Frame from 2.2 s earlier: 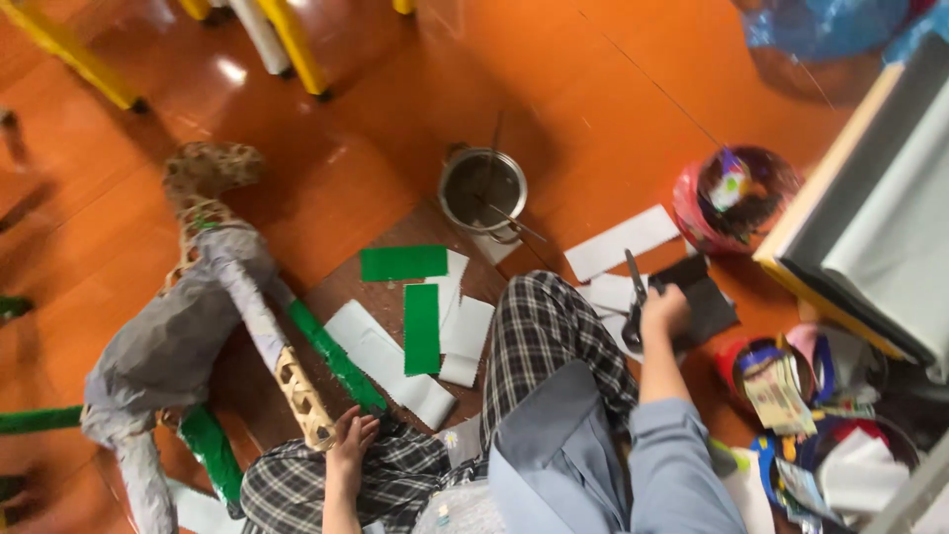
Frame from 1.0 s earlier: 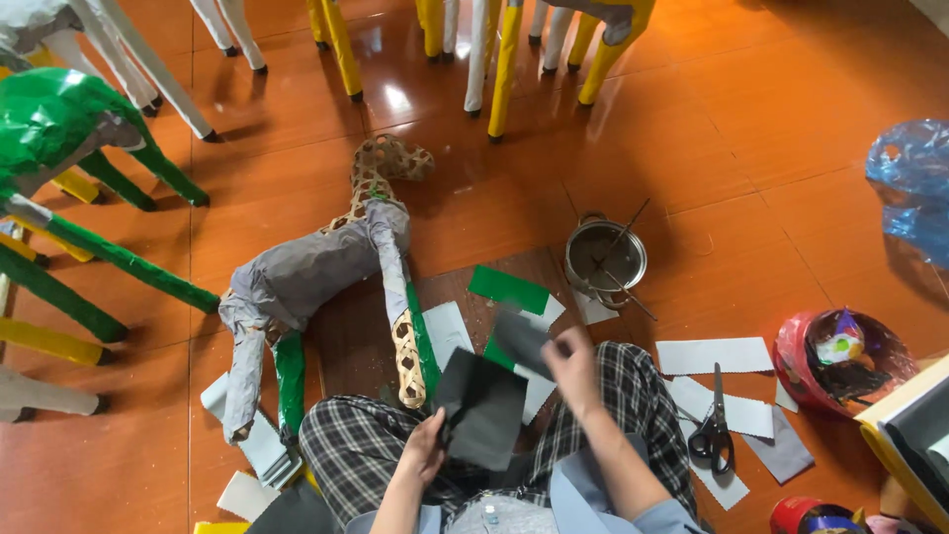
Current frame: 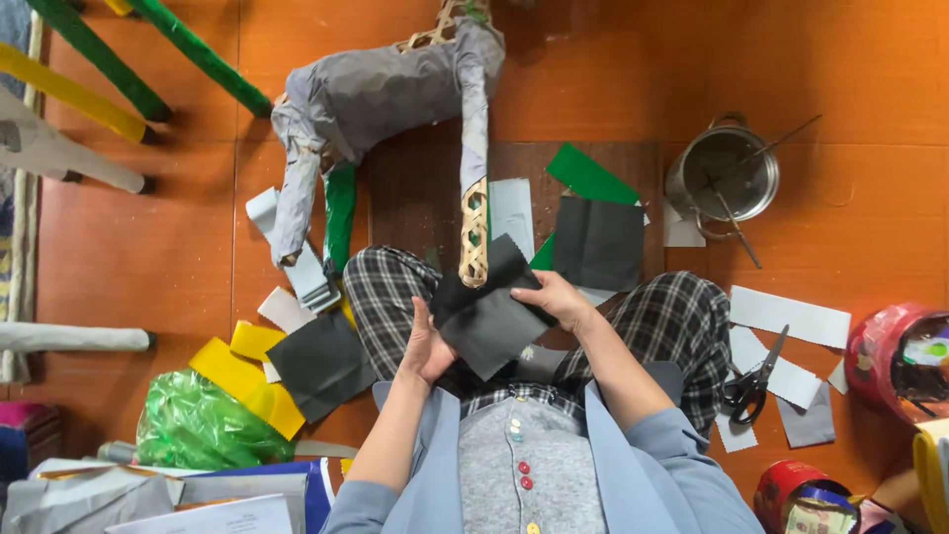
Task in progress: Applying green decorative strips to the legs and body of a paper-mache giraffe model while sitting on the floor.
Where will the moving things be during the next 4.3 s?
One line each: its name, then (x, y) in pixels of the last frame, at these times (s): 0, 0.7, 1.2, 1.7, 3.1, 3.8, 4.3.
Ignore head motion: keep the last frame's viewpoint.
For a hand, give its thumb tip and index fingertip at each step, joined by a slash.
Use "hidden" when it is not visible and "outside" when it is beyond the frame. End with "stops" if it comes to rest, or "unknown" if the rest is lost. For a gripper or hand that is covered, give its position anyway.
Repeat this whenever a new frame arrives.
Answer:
paper-mache animal model with woven head: (389, 92) (389, 92) (394, 97) (395, 99) (402, 102) (410, 105) (417, 101)
black paper square: (489, 309) (469, 292) (468, 271) (468, 268) (507, 274) (504, 270) (503, 279)
left hand: (417, 292)/(464, 289) (437, 269)/(470, 272) (477, 276)/(464, 267) (475, 249)/(442, 241) (510, 250)/(475, 226) (506, 251)/(490, 232) (500, 246)/(497, 252)
right hand: (505, 295)/(508, 284) (489, 329)/(487, 307) (479, 255)/(490, 260) (479, 247)/(485, 245) (491, 279)/(501, 274) (490, 267)/(487, 252) (514, 262)/(504, 252)

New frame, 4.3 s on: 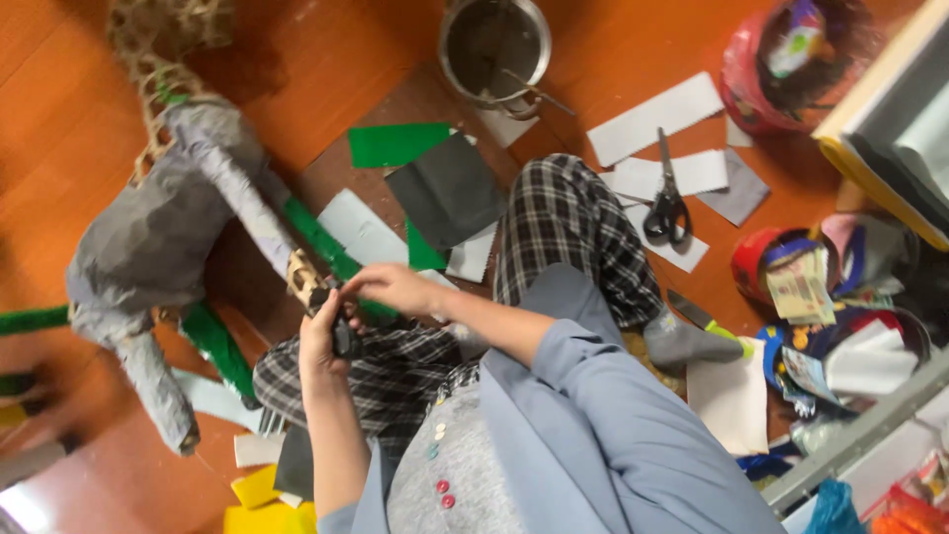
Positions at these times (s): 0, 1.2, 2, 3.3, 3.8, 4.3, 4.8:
paper-mache animal model with woven head: (166, 223) (139, 242) stops
black paper square: (342, 329) (319, 337) stops
left hand: (335, 290)/(342, 293) (281, 291)/(292, 287) (274, 436)/(256, 441) unknown
right hand: (358, 293)/(343, 291) (437, 262)/(428, 256) (443, 278)/(440, 271) (441, 287)/(441, 291) (438, 286)/(438, 287) (410, 285)/(403, 285) (447, 303)/(376, 274)

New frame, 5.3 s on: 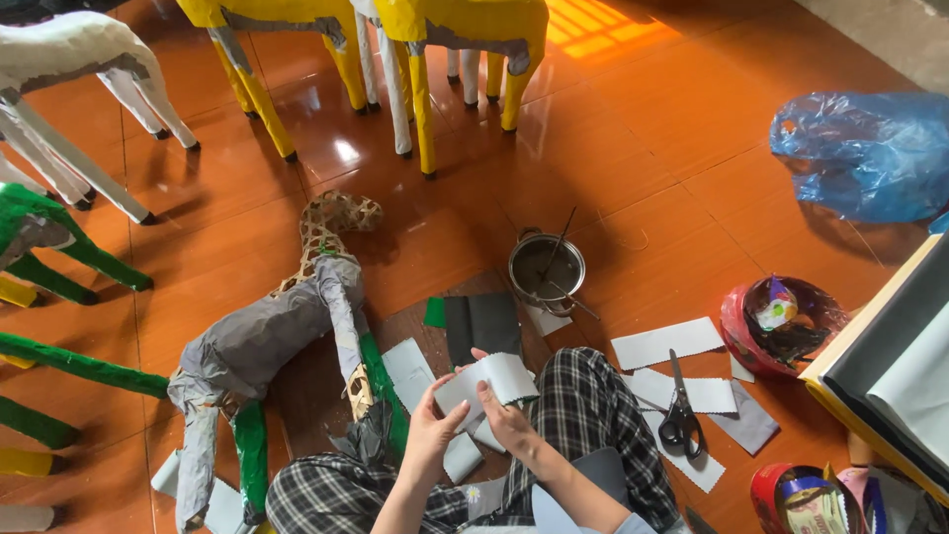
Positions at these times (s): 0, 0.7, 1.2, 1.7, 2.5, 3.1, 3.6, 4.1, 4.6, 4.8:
long green paper strip with white back: (486, 386) (650, 444) (572, 442) (534, 269) (545, 325) (437, 406) (420, 410) (426, 414) (427, 403) (426, 404)
long white-backed paper strip: hidden (638, 461) (602, 440) (501, 442) (521, 431) stops
left hand: (465, 399)/(456, 379) (537, 443)/(541, 427) (455, 464)/(450, 451) (428, 496)/(427, 482) (418, 487)/(417, 475) (361, 490)/(358, 482) (342, 456)/(360, 440) (364, 425)/(359, 430) (367, 429)/(363, 435) (367, 436)/(331, 422)
right hand: (480, 383)/(474, 353) (842, 454)/(842, 424) (480, 435)/(493, 435) (541, 274)/(544, 269) (529, 280)/(528, 276) (396, 431)/(374, 412) (366, 452)/(345, 426) (408, 451)/(411, 466) (404, 431)/(412, 427) (402, 431)/(409, 430)

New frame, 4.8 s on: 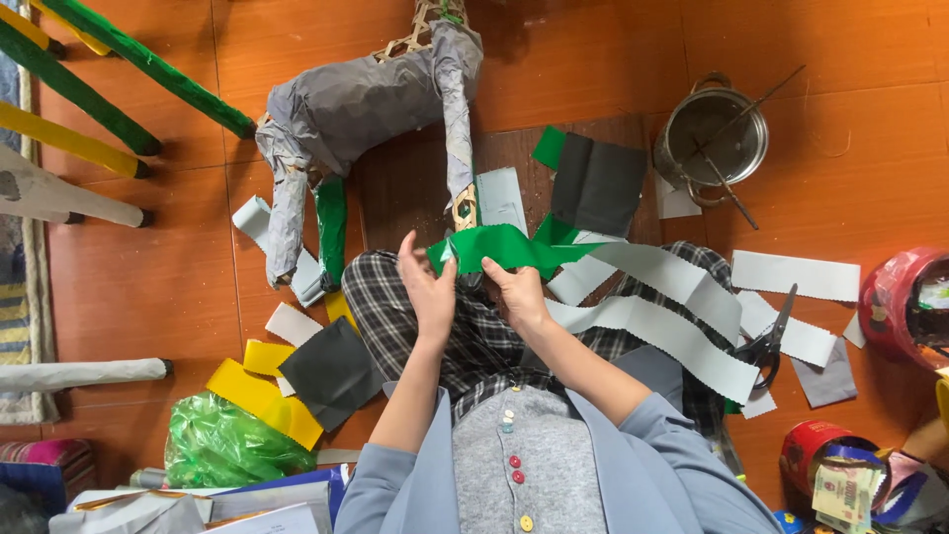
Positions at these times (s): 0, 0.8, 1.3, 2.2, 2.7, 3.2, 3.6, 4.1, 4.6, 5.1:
long green paper strip with white back: (519, 249) (536, 255) (506, 282) (405, 222) (540, 198) (468, 228) (601, 190) (517, 226) (386, 195) (490, 194)
left hand: (453, 261)/(421, 234) (489, 253)/(458, 226) (493, 264)/(475, 239) (387, 202)/(338, 173) (564, 224)/(572, 162) (483, 235)/(438, 209) (481, 240)/(437, 203) (494, 242)/(448, 209) (385, 179)/(343, 151) (475, 208)/(434, 179)
right hand: (483, 264)/(488, 266) (481, 265)/(483, 282) (446, 228)/(458, 243) (438, 206)/(444, 216) (462, 240)/(475, 227) (477, 221)/(478, 227) (687, 210)/(649, 223) (437, 214)/(442, 219) (432, 223)/(452, 202) (473, 215)/(485, 237)

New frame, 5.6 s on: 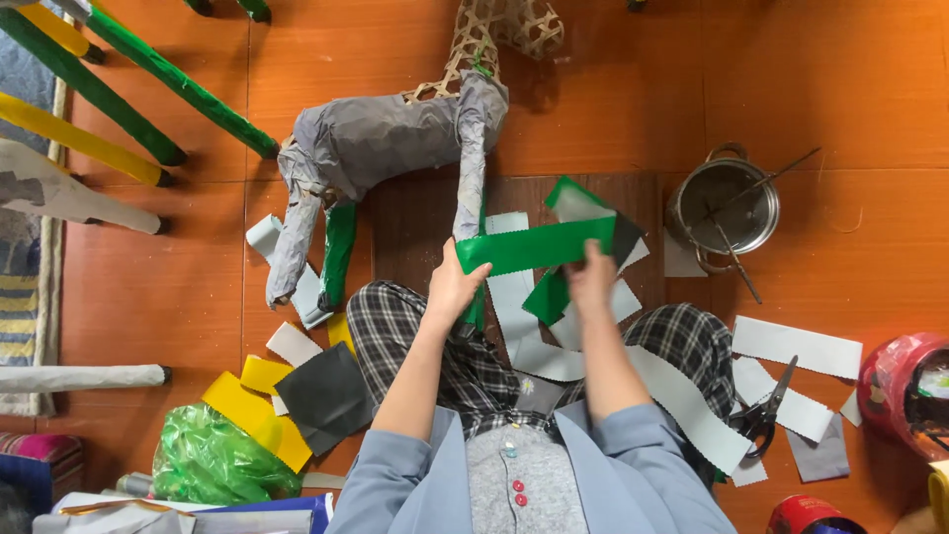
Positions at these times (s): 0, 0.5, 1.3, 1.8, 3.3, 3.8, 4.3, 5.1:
paper-mache animal model with woven head: (389, 136) (390, 140) (393, 139) (396, 135) (400, 140) (402, 146) stops
long green paper strip with white back: (531, 245) (507, 238) (470, 155) (504, 215) (485, 263) (494, 256) (494, 270) (494, 269)
left hand: (488, 265)/(454, 239) (499, 274)/(466, 238) (499, 185)/(482, 132) (494, 224)/(472, 215) (522, 178)/(486, 113) (513, 214)/(484, 202) (523, 241)/(483, 193) (490, 182)/(476, 139)
right hand: (588, 247)/(586, 258) (462, 222)/(459, 237) (457, 245)/(499, 203) (496, 220)/(496, 224) (502, 214)/(499, 214) (509, 212)/(510, 229) (482, 185)/(478, 208) (591, 205)/(593, 200)

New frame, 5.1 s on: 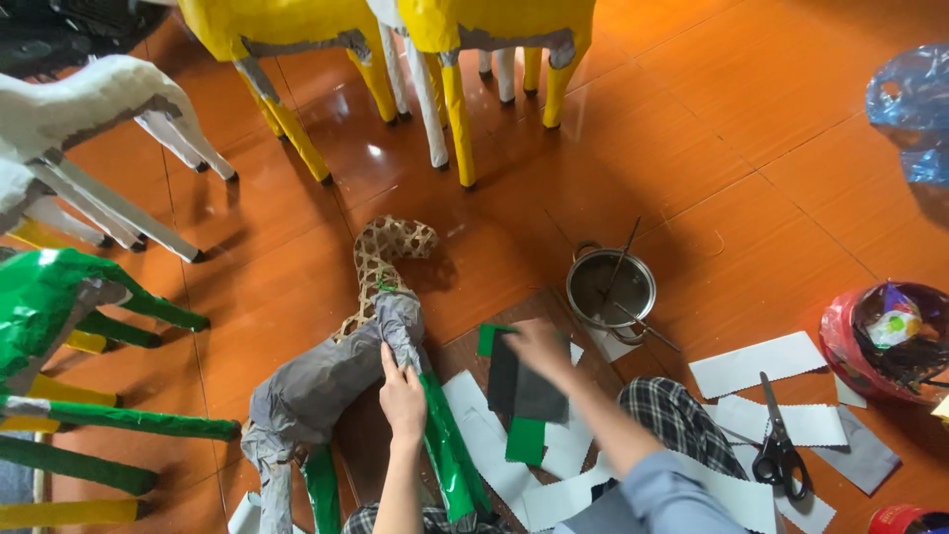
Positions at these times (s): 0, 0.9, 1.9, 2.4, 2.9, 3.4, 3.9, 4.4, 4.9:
thin glue stick: (641, 322) (587, 321) (437, 391) (428, 371) (608, 321) (599, 336) stops
left hand: (410, 370)/(383, 344) (422, 356)/(421, 344) (414, 398)/(391, 369) (408, 397)/(383, 362) (396, 370)/(389, 355) (388, 380)/(389, 361) (430, 397)/(401, 392) (423, 397)/(398, 394) (417, 401)/(406, 397)
right hand: (504, 342)/(505, 336) (591, 346)/(592, 338) (473, 400)/(456, 391) (479, 397)/(462, 382) (635, 345)/(634, 332) (427, 364)/(434, 371) (419, 366)/(426, 382) (421, 377)/(404, 392) (393, 359)/(402, 378)

